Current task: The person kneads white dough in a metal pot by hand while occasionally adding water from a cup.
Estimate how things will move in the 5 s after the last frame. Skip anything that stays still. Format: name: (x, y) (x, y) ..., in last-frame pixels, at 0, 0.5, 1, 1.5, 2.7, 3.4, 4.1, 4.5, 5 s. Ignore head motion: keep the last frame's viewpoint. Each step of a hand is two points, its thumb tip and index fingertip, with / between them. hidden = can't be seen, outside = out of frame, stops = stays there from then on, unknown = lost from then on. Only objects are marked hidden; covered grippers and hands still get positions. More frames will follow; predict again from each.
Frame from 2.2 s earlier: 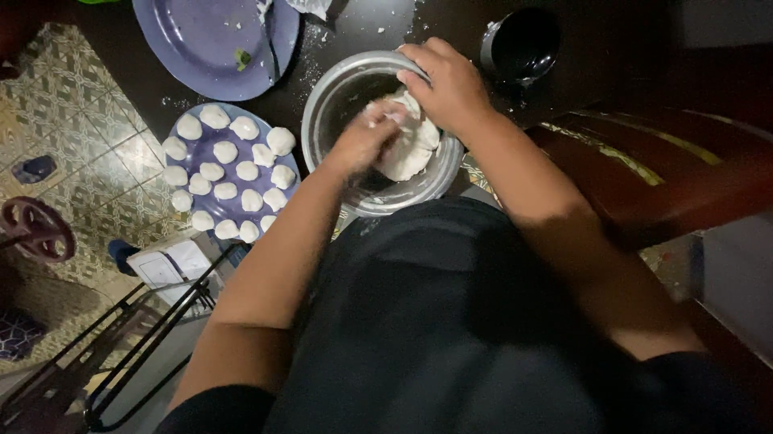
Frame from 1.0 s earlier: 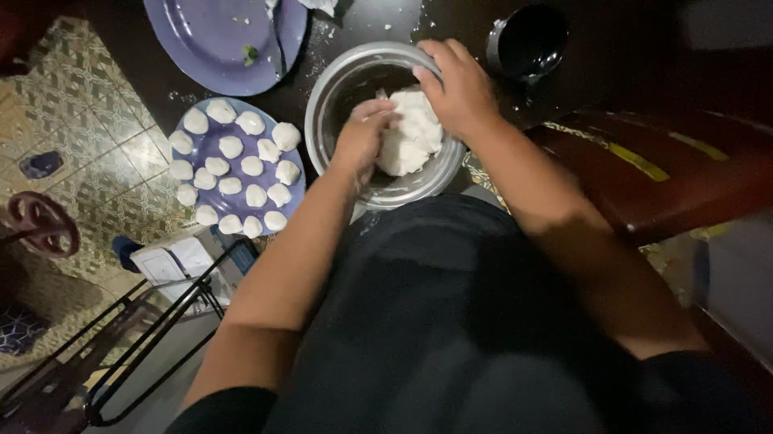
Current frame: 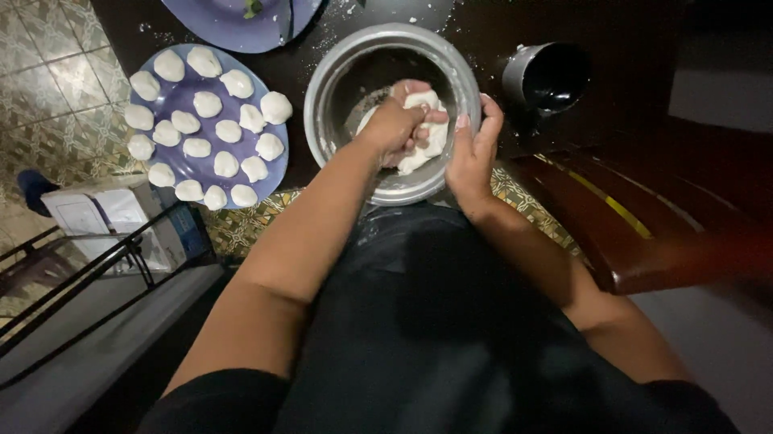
white dough lump: (414, 130) (412, 139) (412, 132) (418, 137) (386, 173) (382, 146) (408, 115) (392, 122) (395, 112)
round metal pot: (393, 115) (387, 122) (391, 121) (391, 124) (389, 133) (391, 124) (384, 117) (376, 124) (373, 116)
left hand: (423, 111)/(426, 90) (408, 125)/(419, 88) (420, 97)/(405, 77) (441, 100)/(418, 91) (401, 164)/(373, 152) (394, 152)/(393, 130) (428, 120)/(432, 99) (406, 108)/(413, 100) (400, 168)/(400, 88)
right hand: (465, 119)/(477, 94) (457, 120)/(469, 95) (458, 117)/(470, 92) (460, 114)/(468, 90) (455, 113)/(465, 88) (456, 111)/(467, 87) (448, 110)/(460, 82) (441, 110)/(452, 81) (441, 118)/(459, 90)

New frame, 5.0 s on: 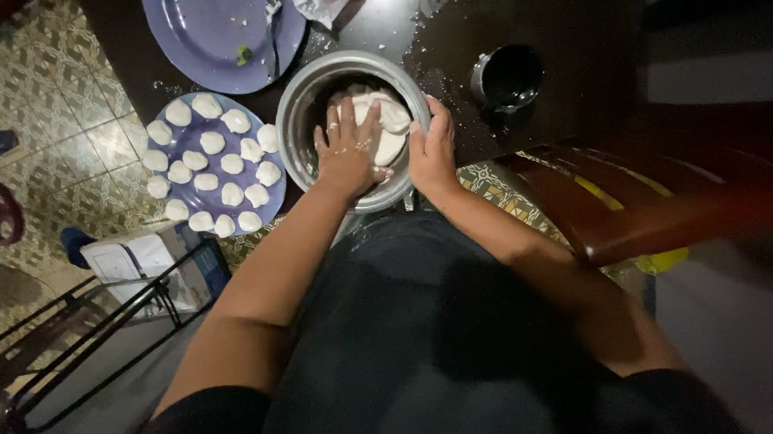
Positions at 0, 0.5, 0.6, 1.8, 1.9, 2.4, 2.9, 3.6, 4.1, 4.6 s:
white dough lump: (376, 127) (377, 119) (379, 118) (369, 139) (368, 136) (362, 166) (346, 149) (357, 134) (356, 140) (350, 125)
round metal pot: (354, 131) (350, 129) (351, 127) (343, 126) (340, 128) (340, 131) (333, 127) (332, 128) (330, 134) (326, 128)
left hand: (387, 176)/(377, 105) (357, 118)/(366, 103) (363, 118)/(368, 100) (375, 107)/(372, 122) (377, 93)/(361, 78) (378, 140)/(377, 155) (350, 180)/(361, 142) (349, 180)/(355, 119) (337, 134)/(341, 121) (363, 154)/(324, 88)
right hand: (416, 126)/(428, 99) (413, 125)/(426, 99) (413, 122)/(427, 97) (373, 79)/(374, 52) (367, 75)/(367, 48) (359, 77)/(356, 49) (353, 77)/(348, 49) (355, 80)/(351, 54) (349, 84)/(346, 58) (359, 84)/(361, 59)

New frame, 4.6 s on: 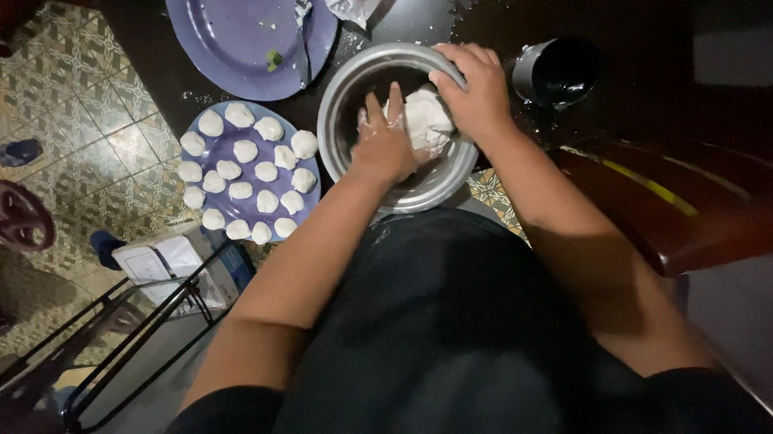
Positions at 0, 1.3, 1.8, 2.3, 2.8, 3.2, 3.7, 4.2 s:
white dough lump: (420, 123) (428, 132) (410, 158) (396, 157) (411, 140) (423, 128) (411, 132) (409, 125)
round metal pot: (397, 128) (393, 114) (394, 133) (396, 134) (401, 134) (411, 115) stops
left hand: (434, 154)/(392, 84) (422, 162)/(441, 129) (424, 137)/(421, 139) (406, 174)/(411, 148) (409, 115)/(412, 109) (430, 153)/(451, 137) (450, 153)/(464, 113) (433, 146)/(444, 108)
right hand: (436, 79)/(440, 52) (446, 70)/(450, 45) (430, 80)/(431, 53) (426, 83)/(428, 52) (429, 84)/(428, 57) (436, 57)/(438, 25) (476, 112)/(496, 74) (476, 159)/(510, 114)

